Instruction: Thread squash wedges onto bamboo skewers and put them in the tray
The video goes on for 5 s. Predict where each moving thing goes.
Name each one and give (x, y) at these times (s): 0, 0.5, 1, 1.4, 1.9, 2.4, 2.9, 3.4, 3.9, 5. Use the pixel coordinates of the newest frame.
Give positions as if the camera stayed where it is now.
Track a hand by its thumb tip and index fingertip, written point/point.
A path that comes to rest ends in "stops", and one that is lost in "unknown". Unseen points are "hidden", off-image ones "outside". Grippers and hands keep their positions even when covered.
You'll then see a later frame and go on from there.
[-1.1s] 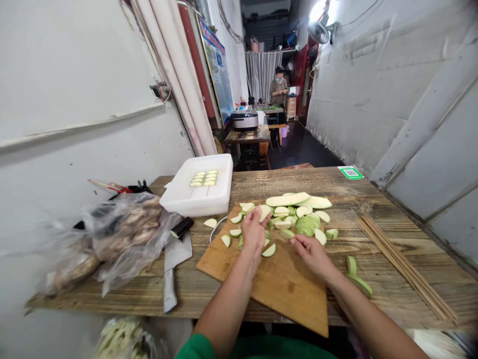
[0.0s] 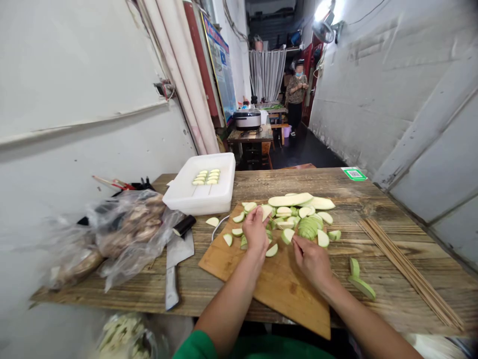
bamboo skewer with squash: (288, 235) (289, 234) (288, 236) (287, 236) (289, 234) (289, 236) (288, 235) (289, 234) (288, 233) (294, 227)
squash wedge: (266, 211) (267, 211) (267, 212) (267, 212) (269, 212) (263, 210) (266, 212) (268, 212) (269, 213) (284, 217)
left hand: (261, 207)/(261, 208) (263, 208)/(263, 209) (262, 208)/(262, 209) (260, 208)/(262, 210) (263, 209)/(263, 211) (260, 207)/(261, 209) (261, 208)/(262, 211) (263, 208)/(264, 211) (265, 210)/(265, 212) (295, 224)/(291, 215)
right hand: (294, 242)/(289, 241) (296, 241)/(289, 239) (296, 243)/(289, 237) (296, 245)/(290, 238) (297, 243)/(291, 238) (297, 244)/(291, 239) (296, 243)/(291, 237) (297, 241)/(291, 236) (295, 241)/(290, 234) (299, 235)/(293, 231)

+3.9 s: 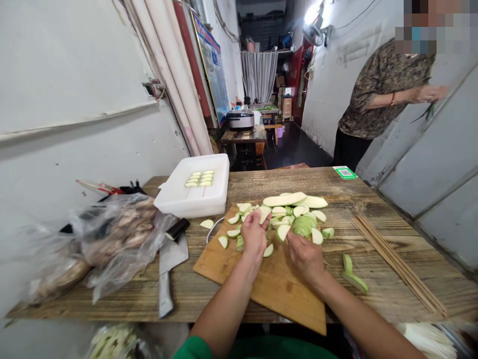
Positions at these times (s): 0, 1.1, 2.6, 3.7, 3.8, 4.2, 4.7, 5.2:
bamboo skewer with squash: (283, 232) (289, 226) (293, 225) (272, 219) (273, 219) (276, 222) (269, 231) (271, 226)
squash wedge: (264, 213) (279, 217) (265, 218) (268, 205) (268, 205) (269, 205) (260, 216) (264, 217)
squash wedge: hidden (278, 209) (256, 211) hidden hidden hidden hidden (248, 213)
left hand: (260, 210)/(260, 213) (289, 223)/(285, 214) (267, 211)/(258, 209) (270, 210)/(270, 213) (272, 212)/(272, 214) (264, 208)/(266, 206) (258, 206)/(262, 207) (239, 203)/(251, 199)
right hand: (290, 240)/(285, 233) (294, 234)/(288, 230) (300, 232)/(295, 228) (277, 229)/(272, 232) (277, 229)/(273, 234) (278, 228)/(275, 236) (272, 235)/(272, 247) (276, 231)/(278, 245)

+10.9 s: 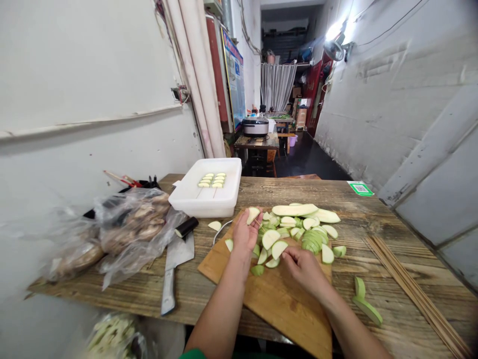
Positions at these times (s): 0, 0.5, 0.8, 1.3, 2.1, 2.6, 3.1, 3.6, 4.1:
bamboo skewer with squash: (279, 248) (278, 248) (278, 248) (278, 247) (277, 246) (277, 245) (276, 244) (279, 240) (279, 239)
squash wedge: (270, 238) (270, 238) (270, 238) (269, 238) (270, 236) (270, 235) (270, 234) (272, 229) (273, 228)
squash wedge: (252, 214) (253, 214) (254, 214) (255, 215) (258, 215) (260, 216) (260, 217) (267, 217) (267, 215)
left hand: (249, 209)/(252, 209) (249, 209)/(252, 209) (250, 209)/(252, 210) (252, 210)/(254, 210) (254, 211)/(256, 211) (256, 212)/(258, 212) (257, 212)/(259, 212) (258, 209)/(269, 209) (269, 214)/(269, 211)
right hand: (284, 253)/(284, 265) (284, 253)/(283, 264) (284, 254)/(283, 265) (283, 254)/(282, 264) (282, 252)/(282, 263) (281, 250)/(280, 262) (281, 250)/(282, 263) (282, 246)/(280, 255) (284, 245)/(280, 252)

